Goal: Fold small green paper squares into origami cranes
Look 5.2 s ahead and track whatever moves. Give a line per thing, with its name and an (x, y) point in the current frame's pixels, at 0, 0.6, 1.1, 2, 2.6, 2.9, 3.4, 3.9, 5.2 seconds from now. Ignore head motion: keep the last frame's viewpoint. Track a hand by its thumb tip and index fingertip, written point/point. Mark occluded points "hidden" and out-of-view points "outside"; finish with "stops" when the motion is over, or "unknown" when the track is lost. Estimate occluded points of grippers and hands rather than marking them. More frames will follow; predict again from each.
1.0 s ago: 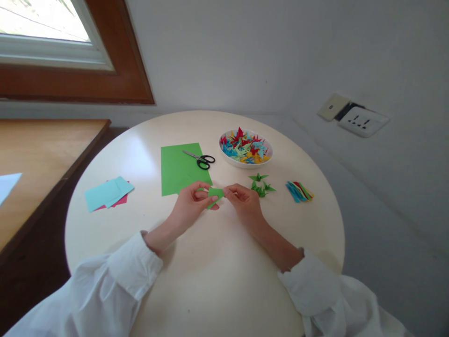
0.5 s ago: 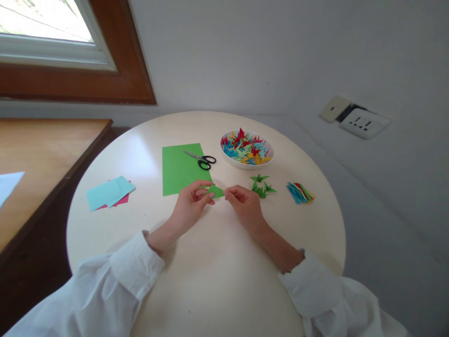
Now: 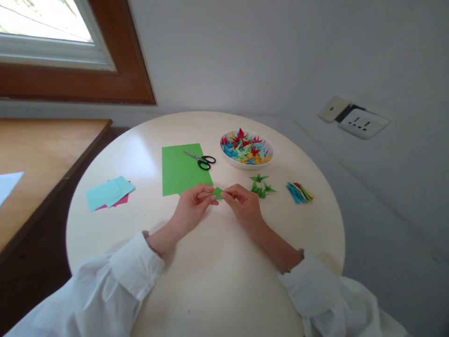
small folded green paper: (217, 193) (222, 190) (221, 191) (221, 191) (223, 192) stops

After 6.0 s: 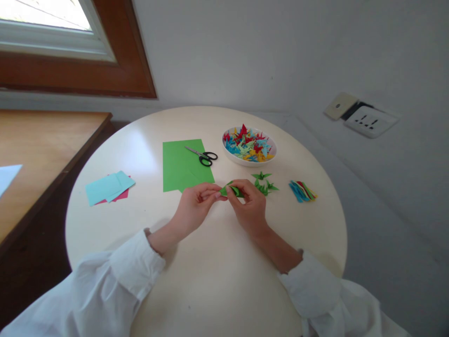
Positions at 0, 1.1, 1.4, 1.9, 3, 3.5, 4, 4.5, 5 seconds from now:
small folded green paper: (228, 190) (228, 191) (228, 191) (228, 191) (220, 185) (215, 186) (214, 187) (211, 191) (210, 192)
left hand: (228, 194)/(224, 192) (226, 194)/(228, 195) (227, 193)/(227, 195) (228, 195)/(225, 198) (222, 188)/(213, 188) (217, 192)/(218, 182) (213, 192)/(218, 191) (212, 194)/(216, 195) (216, 191)/(216, 193)
right hand: (228, 189)/(227, 190) (227, 189)/(227, 190) (227, 189)/(226, 190) (225, 191)/(225, 193) (224, 189)/(222, 179) (227, 189)/(220, 187) (225, 191)/(219, 190) (222, 194)/(216, 189) (219, 196)/(220, 194)

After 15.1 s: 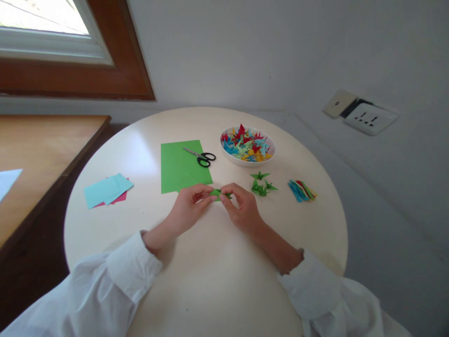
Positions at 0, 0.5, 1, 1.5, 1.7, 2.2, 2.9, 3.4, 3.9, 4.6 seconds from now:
small folded green paper: (217, 194) (217, 194) (215, 194) (219, 190) (219, 189) (224, 194) (224, 197) (224, 199) stops
left hand: (219, 197)/(215, 197) (221, 196)/(213, 198) (217, 193)/(211, 196) (213, 197)/(217, 194) (211, 193)/(213, 193) (214, 195)/(214, 196) (219, 196)/(214, 200) (213, 205)/(213, 204) (210, 206)/(210, 205) (217, 201)/(208, 198)
right hand: (221, 196)/(221, 199) (219, 195)/(220, 199) (218, 192)/(222, 197) (223, 185)/(229, 193) (223, 185)/(228, 190) (218, 198)/(223, 195) (222, 193)/(222, 196) (221, 194)/(224, 198) (221, 196)/(222, 200) (220, 198)/(222, 202)

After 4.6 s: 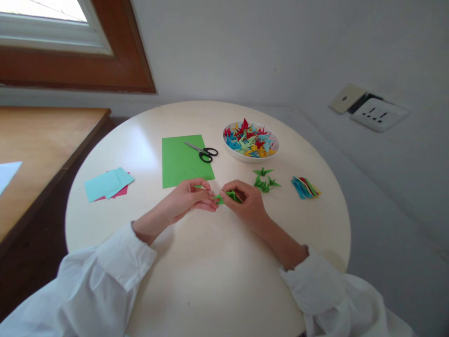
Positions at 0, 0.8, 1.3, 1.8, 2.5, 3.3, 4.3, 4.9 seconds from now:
small folded green paper: (227, 197) (228, 197) (228, 198) (226, 196) (226, 197) (212, 189) (207, 190) (207, 190)
left hand: (220, 196)/(211, 193) (224, 196)/(212, 195) (227, 198)/(214, 195) (226, 197)/(214, 195) (226, 197)/(214, 196) (214, 192)/(213, 182) (215, 188)/(214, 189) (213, 188)/(210, 191)
right hand: (222, 194)/(224, 197) (221, 195)/(222, 198) (221, 196)/(222, 199) (224, 195)/(223, 198) (223, 195)/(224, 199) (225, 189)/(219, 188) (221, 193)/(219, 195) (220, 194)/(220, 196)

